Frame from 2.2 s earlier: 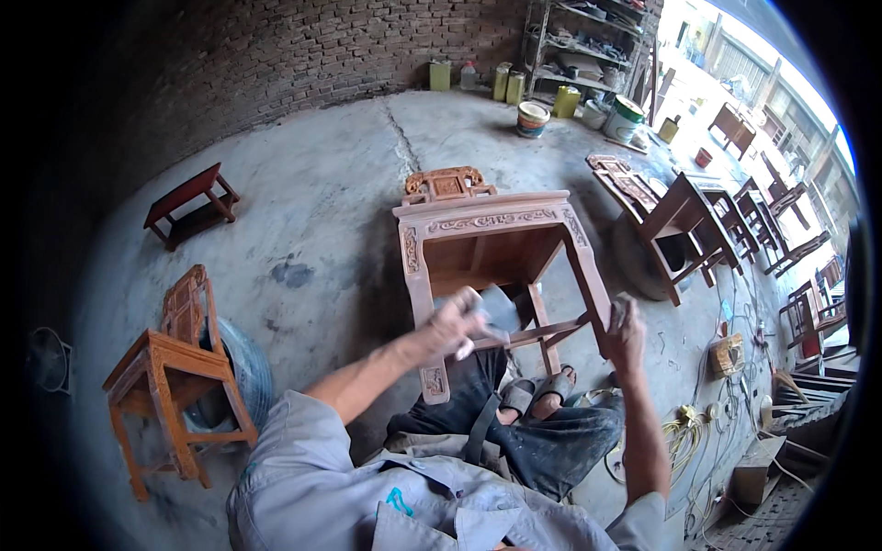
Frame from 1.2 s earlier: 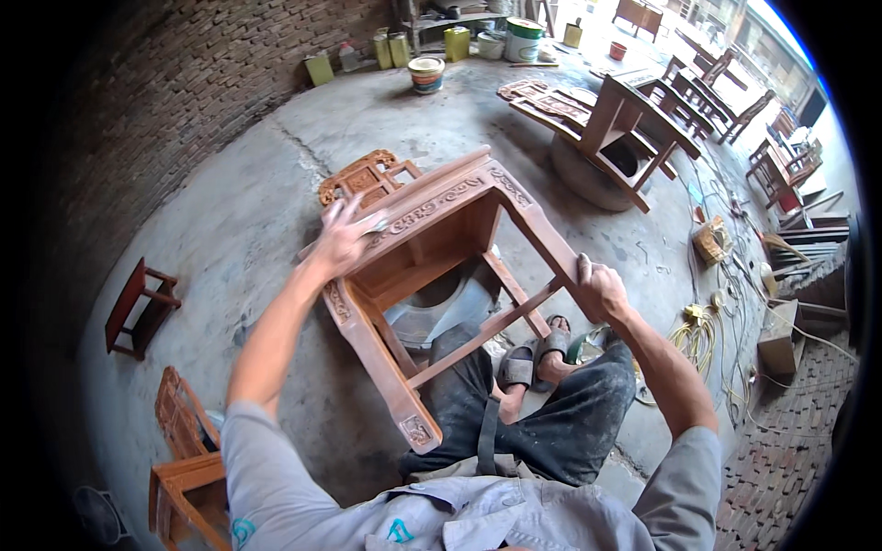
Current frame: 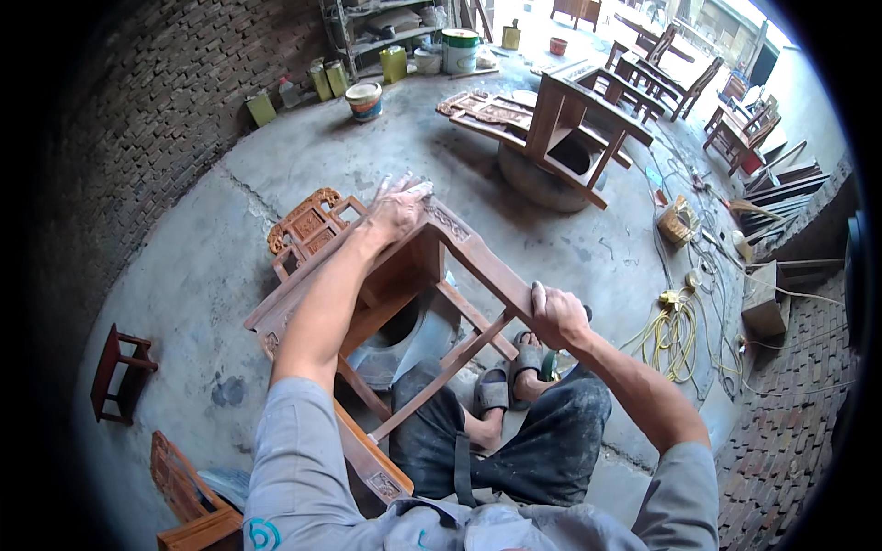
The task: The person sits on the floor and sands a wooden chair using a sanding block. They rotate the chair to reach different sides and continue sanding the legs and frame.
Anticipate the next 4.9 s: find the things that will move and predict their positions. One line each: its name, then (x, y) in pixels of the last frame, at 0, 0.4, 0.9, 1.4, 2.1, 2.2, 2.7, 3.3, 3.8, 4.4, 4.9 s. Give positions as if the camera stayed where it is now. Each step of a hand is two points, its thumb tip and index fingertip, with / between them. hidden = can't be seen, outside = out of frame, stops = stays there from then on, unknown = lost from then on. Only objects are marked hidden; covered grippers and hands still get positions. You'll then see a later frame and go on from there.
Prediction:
carved wooden chair, partly sanded: (379, 282) (396, 279) (375, 284) (378, 298) (384, 295) (389, 296) (364, 315) (363, 319) (360, 328) stops
grey-blue sanding block: (418, 189) (413, 190) (394, 189) (243, 322) (322, 251) (304, 267) hidden hidden (393, 421) (346, 370) (346, 373)
left hand: (411, 210)/(425, 189) (407, 210)/(418, 191) (406, 210)/(414, 196) (255, 333)/(258, 329) (323, 274)/(329, 251) (304, 289)/(310, 265) (325, 436)/(330, 434) (367, 442)/(373, 449) (387, 438)/(389, 426) (349, 383)/(353, 364) (347, 384)/(351, 365)
right hand: (535, 290)/(539, 305) (538, 292)/(540, 308) (537, 301)/(540, 297) (550, 277)/(556, 299) (549, 289)/(557, 284) (553, 297)/(560, 276) (556, 292)/(559, 279) (597, 297)/(574, 274) (594, 294)/(571, 269) (598, 298)/(570, 274) (609, 296)/(578, 272)

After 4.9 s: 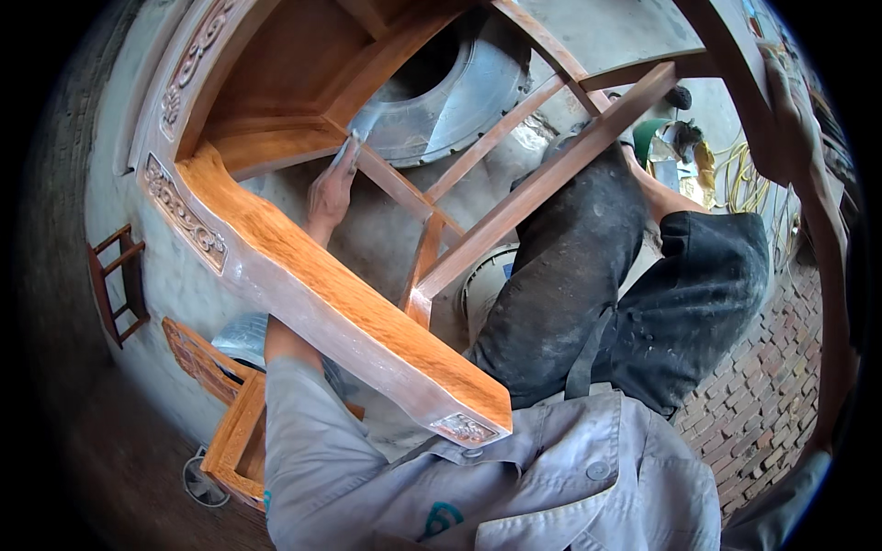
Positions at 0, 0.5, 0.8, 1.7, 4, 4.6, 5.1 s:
carved wooden chair, partly sanded: (358, 83) (363, 77) (359, 74) (359, 75) hidden (366, 105) (358, 87)
grey-blue sanding block: (349, 152) (376, 180) (350, 157) (419, 204) hidden (470, 258) (439, 239)
left hand: (353, 167)/(354, 137) (376, 192)/(382, 169) (359, 182)/(365, 158) (397, 208)/(398, 208) (425, 258)/(441, 232) (458, 268)/(484, 257) (415, 261)/(425, 237)

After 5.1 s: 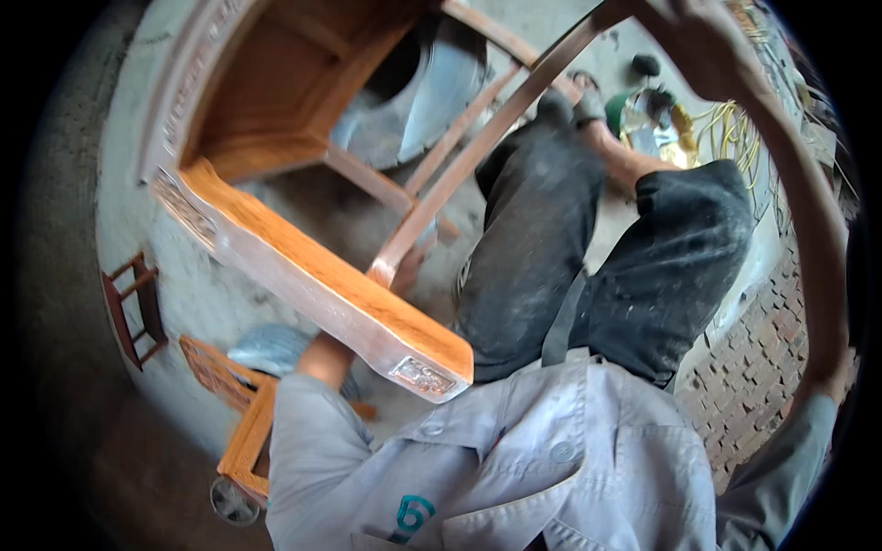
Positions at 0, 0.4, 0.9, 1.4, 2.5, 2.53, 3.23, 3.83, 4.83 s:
carved wooden chair, partly sanded: (331, 96) (357, 46) (367, 54) stops
grey-blue sanding block: (429, 231) (166, 319) (486, 49) (532, 64) (502, 50) (484, 33) (449, 15) (456, 13) (530, 58)
left hand: (407, 254)/(415, 230) (207, 332)/(167, 279) (497, 46)/(493, 40) (535, 85)/(547, 60) (495, 56)/(502, 48) (477, 45)/(483, 40) (450, 38)/(461, 11) (479, 39)/(481, 39) (523, 75)/(541, 60)
right hand: (669, 10)/(679, 3) (694, 6)/outside (733, 212)/(737, 172) (749, 212)/(743, 176) (747, 206)/(736, 179) (747, 207)/(736, 179) (743, 205)/(730, 179) stops

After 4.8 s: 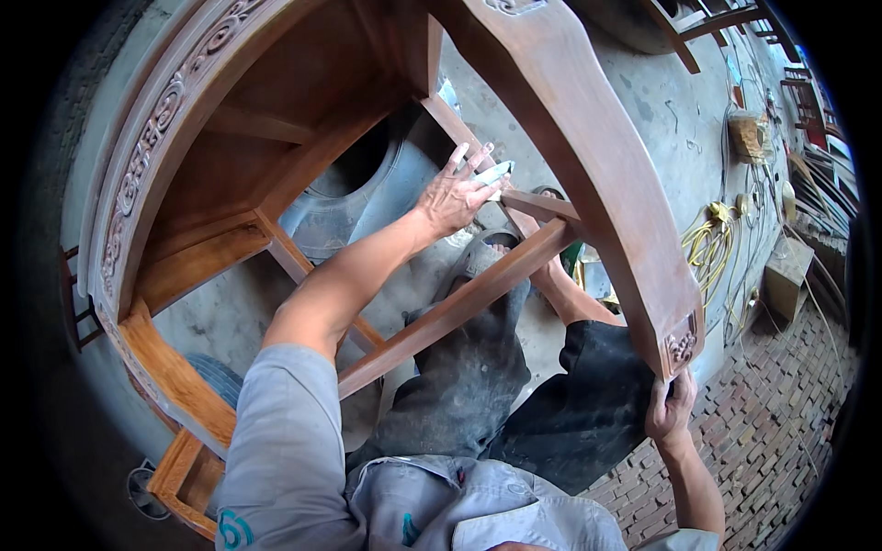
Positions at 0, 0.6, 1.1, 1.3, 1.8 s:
grey-blue sanding block: (492, 176) hidden hidden hidden (410, 190)
left hand: (479, 195)/(503, 180) (474, 250)/(499, 235) (475, 253)/(488, 239) (471, 258)/(480, 245) (432, 226)/(419, 214)
right hand: (664, 376)/(662, 351) (660, 370)/(656, 343) (663, 370)/(657, 345) (661, 368)/(655, 343) (645, 351)/(643, 330)

